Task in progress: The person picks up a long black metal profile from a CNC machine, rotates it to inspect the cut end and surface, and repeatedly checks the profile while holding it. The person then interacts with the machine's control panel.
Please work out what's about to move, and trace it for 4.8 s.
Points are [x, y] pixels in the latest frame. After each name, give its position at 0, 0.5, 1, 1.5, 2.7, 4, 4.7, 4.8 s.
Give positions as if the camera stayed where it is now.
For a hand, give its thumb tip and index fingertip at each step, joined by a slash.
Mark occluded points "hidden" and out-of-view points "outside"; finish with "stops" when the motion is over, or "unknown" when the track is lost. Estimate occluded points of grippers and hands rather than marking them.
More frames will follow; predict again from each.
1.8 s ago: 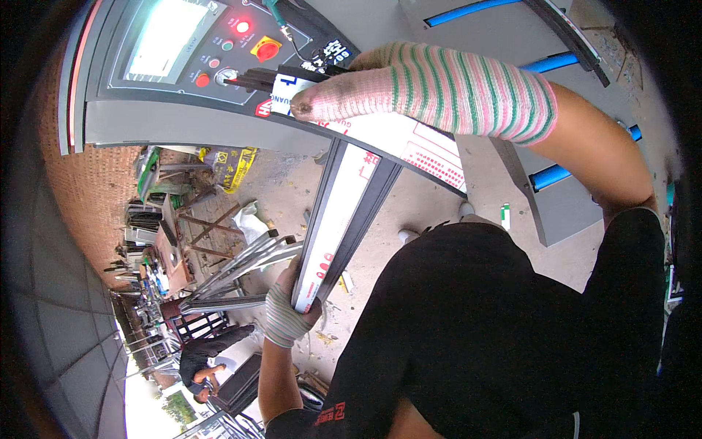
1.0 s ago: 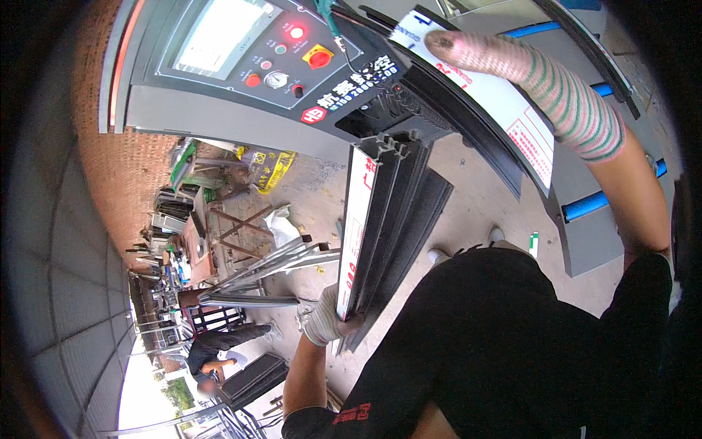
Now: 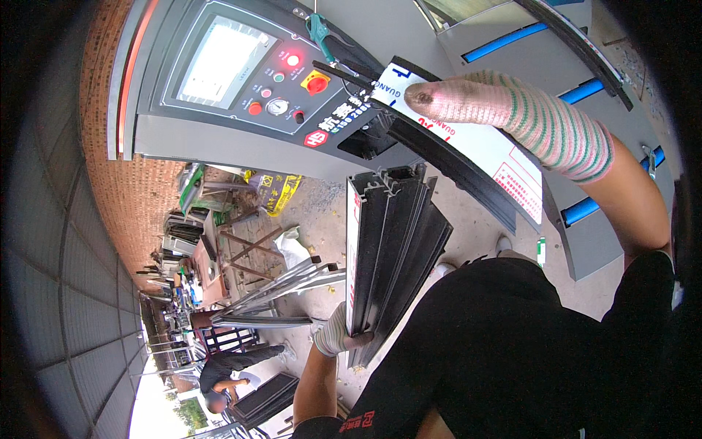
long black metal profile with white film: [386, 252] [392, 248] [423, 236] [433, 236] [401, 253] [401, 276] [415, 273] [413, 272]
short mitered black profile piece with white film: [463, 148] [510, 109] [574, 129] [579, 144] [554, 126] hidden hidden hidden
left hand: [368, 340]/[375, 304] [372, 338]/[381, 307] [385, 337]/[389, 301] [386, 334]/[383, 289] [395, 327]/[396, 296] [404, 333]/[406, 302] [409, 327]/[405, 291] [408, 327]/[404, 289]
right hand: [400, 98]/[384, 109] [577, 41]/[506, 31] [623, 100]/[578, 78] [595, 116]/[555, 101] [557, 143]/[563, 107] [416, 267]/[376, 276] [451, 271]/[417, 269] [446, 271]/[416, 270]

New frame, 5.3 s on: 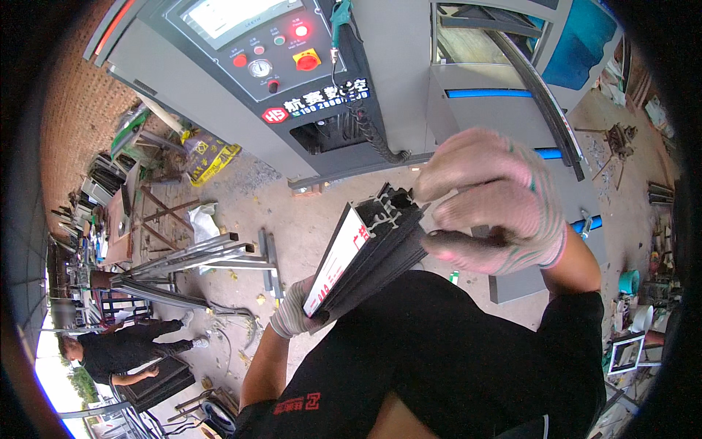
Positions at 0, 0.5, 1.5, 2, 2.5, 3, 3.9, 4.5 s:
long black metal profile with white film: [362, 250] [367, 267] [375, 267] [375, 262] [318, 264] [328, 246] [388, 251] [398, 250]
short mitered black profile piece with white film: hidden hidden hidden [541, 202] [541, 202] [511, 179] [484, 182] [477, 188]
left hand: [330, 315]/[336, 278] [331, 317]/[337, 281] [327, 311]/[336, 280] [325, 313]/[336, 282] [313, 318]/[318, 291] [319, 310]/[324, 280] [322, 300]/[328, 259] [322, 304]/[326, 255]
right hand: [434, 232]/[438, 212] [404, 214]/[394, 201] [414, 222]/[411, 215] [422, 200]/[413, 197] [471, 130]/[467, 114] [504, 200]/[530, 177] [487, 199]/[478, 159] [479, 204]/[477, 172]

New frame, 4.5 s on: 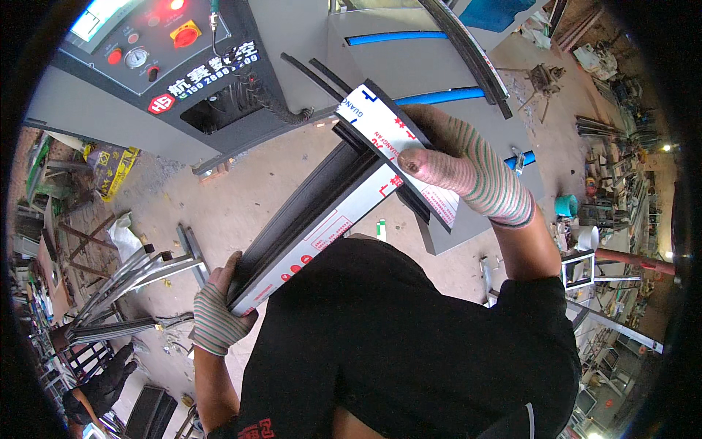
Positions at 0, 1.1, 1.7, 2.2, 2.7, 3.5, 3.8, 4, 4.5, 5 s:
long black metal profile with white film: [313, 225] [315, 237] [266, 255] [217, 303] [212, 366] [220, 399] [221, 405] [223, 405] [226, 412] [226, 412]
short mitered black profile piece with white film: [395, 151] [408, 160] [423, 204] [333, 254] [221, 428] outside outside outside outside outside
left hand: [248, 306]/[235, 252] [217, 299]/[193, 246] [165, 302]/[125, 263] [143, 369]/[97, 362] [181, 423]/[140, 431] outside outside outside outside outside
right hand: [400, 168]/[391, 123] [407, 238]/[383, 133] [382, 258]/[352, 161] [315, 275]/[260, 211] [265, 376]/[178, 362] [255, 427]/[187, 432] [251, 428]/[188, 435] [253, 429]/[190, 438] [254, 431]/outside [254, 429]/outside

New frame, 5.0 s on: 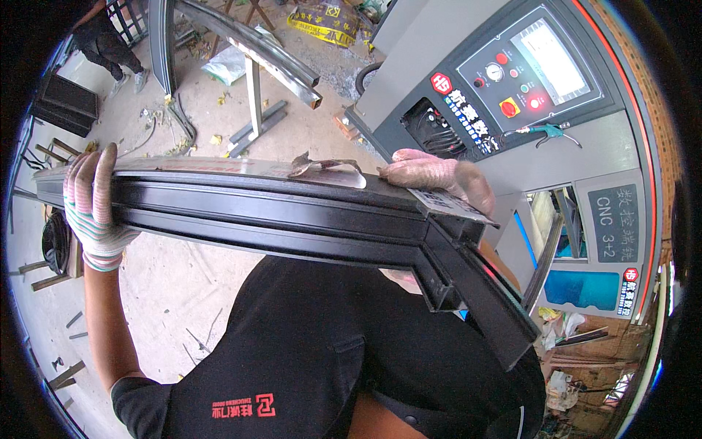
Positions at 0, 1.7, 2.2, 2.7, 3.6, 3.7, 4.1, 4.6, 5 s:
long black metal profile with white film: [263, 209] [275, 213] [264, 219] [259, 218] [256, 211] [255, 211] [247, 221] [243, 232] [246, 239]
short mitered black profile piece with white film: [461, 258] [471, 256] [460, 248] [454, 234] [449, 220] [446, 219] [429, 234] [426, 255] [428, 263]
left hand: [137, 191]/[111, 141] [140, 205]/[127, 149] [132, 216]/[117, 165] [134, 225]/[110, 174] [133, 214]/[113, 163] [133, 214]/[113, 163] [129, 221]/[106, 173] [133, 236]/[101, 189] [134, 241]/[101, 195]
right hand: [384, 263]/[411, 164] [448, 177]/[416, 148] [423, 162]/[383, 159] [415, 145]/[373, 148] [410, 147]/[363, 158] [407, 151]/[360, 159] [378, 188]/[345, 171] [388, 215]/[354, 192] [380, 230]/[353, 194]

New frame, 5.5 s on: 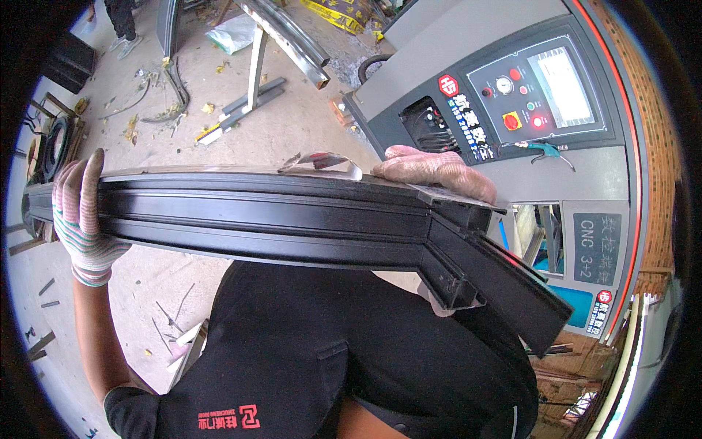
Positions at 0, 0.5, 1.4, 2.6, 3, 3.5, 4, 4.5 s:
long black metal profile with white film: [258, 214] [261, 209] [253, 207] [247, 220] [250, 221] [261, 223] [275, 206] [274, 222]
short mitered black profile piece with white film: [468, 256] [470, 252] [460, 251] [452, 281] [456, 283] [466, 278] [470, 219] [474, 254]
left hand: [125, 206]/[99, 147] [125, 197]/[103, 137] [125, 186]/[100, 134] [117, 198]/[87, 157] [123, 203]/[94, 159] [128, 201]/[105, 153] [135, 213]/[132, 143] [134, 204]/[123, 140]
right hand: [427, 221]/[401, 182] [425, 212]/[405, 183] [427, 218]/[426, 174] [436, 291]/[434, 213] [432, 277]/[437, 217] [437, 256]/[448, 210] [450, 220]/[420, 155] [433, 224]/[429, 174]

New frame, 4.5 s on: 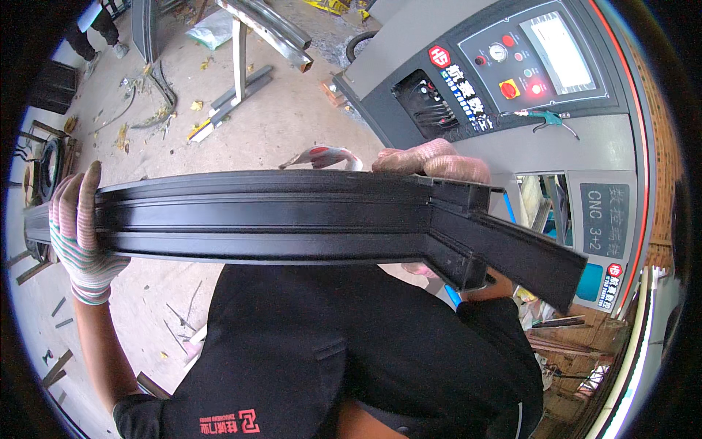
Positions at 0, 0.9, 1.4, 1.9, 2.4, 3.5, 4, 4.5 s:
long black metal profile with white film: [258, 217] [246, 228] [240, 232] [247, 223] [272, 168] [267, 134] [279, 133] [277, 149]
short mitered black profile piece with white film: [474, 239] [459, 272] [447, 281] [455, 253] [438, 152] hidden hidden [460, 123]
left hand: [117, 219]/[94, 160] [113, 217]/[79, 170] [114, 220]/[75, 175] [110, 215]/[84, 164] [132, 211]/[129, 143] [152, 237]/[163, 163] [158, 241]/[167, 163] [159, 247]/[166, 169]
right hand: [423, 207]/[415, 150] [394, 266]/[430, 193] [382, 285]/[415, 198] [382, 234]/[393, 166] [382, 176]/[427, 93] unknown

